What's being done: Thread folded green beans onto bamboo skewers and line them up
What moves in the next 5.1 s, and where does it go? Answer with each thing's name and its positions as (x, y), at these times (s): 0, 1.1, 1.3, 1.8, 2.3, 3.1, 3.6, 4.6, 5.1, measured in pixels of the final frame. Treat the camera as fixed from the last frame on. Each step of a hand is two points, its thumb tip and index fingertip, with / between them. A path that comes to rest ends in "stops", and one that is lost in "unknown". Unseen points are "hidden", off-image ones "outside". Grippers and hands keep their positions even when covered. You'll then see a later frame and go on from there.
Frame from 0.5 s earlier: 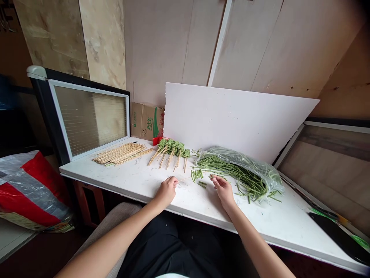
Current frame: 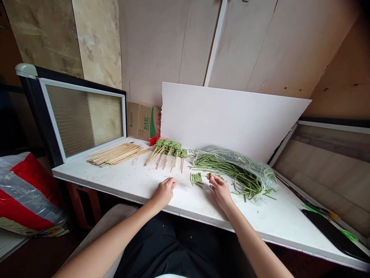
short green bean piece: (209, 177) (208, 177) (208, 177) (208, 177) (208, 176) (208, 177) (207, 177) (201, 179) hidden
right hand: (211, 176)/(209, 176) (210, 176)/(207, 175) (210, 176)/(207, 175) (210, 176)/(208, 174) (210, 176)/(207, 174) (209, 176)/(207, 176) (209, 176)/(207, 176) (203, 179)/(201, 181) (202, 181)/(200, 180)

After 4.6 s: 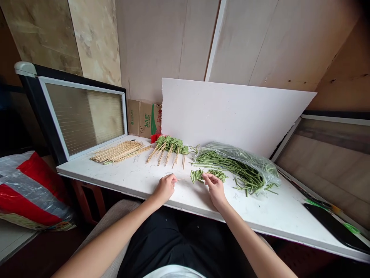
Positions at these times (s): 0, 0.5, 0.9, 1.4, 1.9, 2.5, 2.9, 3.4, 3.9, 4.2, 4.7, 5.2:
short green bean piece: (201, 181) (201, 179) (204, 180) (208, 172) (209, 172) (209, 172) (208, 173) (208, 172) (207, 173) (207, 173) (206, 174) (202, 173)
right hand: (205, 175)/(203, 177) (204, 177)/(201, 176) (204, 178)/(203, 181) (212, 171)/(209, 174) (213, 171)/(207, 175) (212, 171)/(207, 173) (211, 172)/(206, 173) (211, 171)/(208, 174) (209, 173)/(206, 175) stops

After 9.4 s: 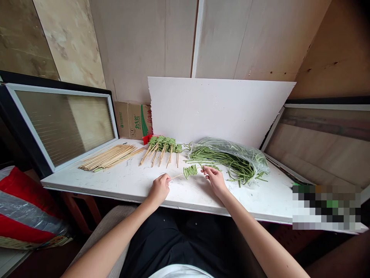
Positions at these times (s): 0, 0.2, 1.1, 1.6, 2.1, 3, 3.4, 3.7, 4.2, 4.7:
bamboo skewer threaded with green beans: (185, 172) (185, 172) (186, 174) (186, 173) (186, 175) (187, 174) (186, 173) (187, 174) (186, 183) (186, 183)
left hand: (165, 182)/(170, 183) (165, 182)/(170, 183) (165, 182)/(170, 184) (165, 182)/(171, 184) (165, 183)/(170, 185) (166, 183)/(171, 184) (166, 181)/(170, 184) (167, 181)/(171, 184) (169, 181)/(171, 186) (188, 200)/(189, 181)
right hand: (204, 166)/(201, 168) (204, 166)/(201, 169) (202, 168)/(201, 171) (204, 167)/(201, 168) (202, 168)/(201, 170) (200, 171)/(200, 174) (204, 169)/(202, 174) (206, 172)/(201, 170) (205, 176)/(197, 175) (198, 185)/(191, 185)

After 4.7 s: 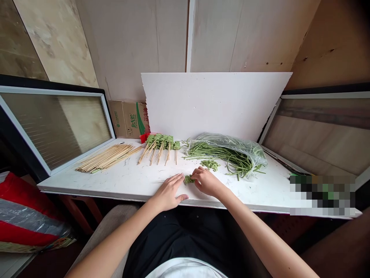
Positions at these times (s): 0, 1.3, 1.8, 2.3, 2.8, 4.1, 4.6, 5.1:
left hand: (187, 196)/(187, 177) (190, 203)/(191, 181) stops
right hand: (197, 181)/(190, 181) (196, 182)/(189, 182) (198, 179)/(188, 176) (196, 177)/(189, 172) (196, 177)/(190, 173) (197, 179)/(191, 177) (194, 179)/(191, 178) (198, 173)/(194, 172)

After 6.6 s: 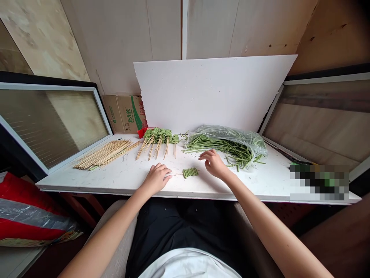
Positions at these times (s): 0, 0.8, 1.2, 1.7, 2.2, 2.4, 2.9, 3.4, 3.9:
bamboo skewer threaded with green beans: (184, 174) (183, 169) (173, 167) stops
bare bamboo skewer: hidden hidden hidden hidden hidden hidden (97, 158) (89, 153) (83, 153)
left hand: (171, 175)/(172, 173) (165, 172)/(166, 175) (157, 170)/(158, 172) (102, 164)/(104, 164) (93, 170)/(93, 167) (93, 169)/(93, 170) (94, 157)/(94, 159) (72, 149)/(73, 152) (66, 147)/(71, 150)

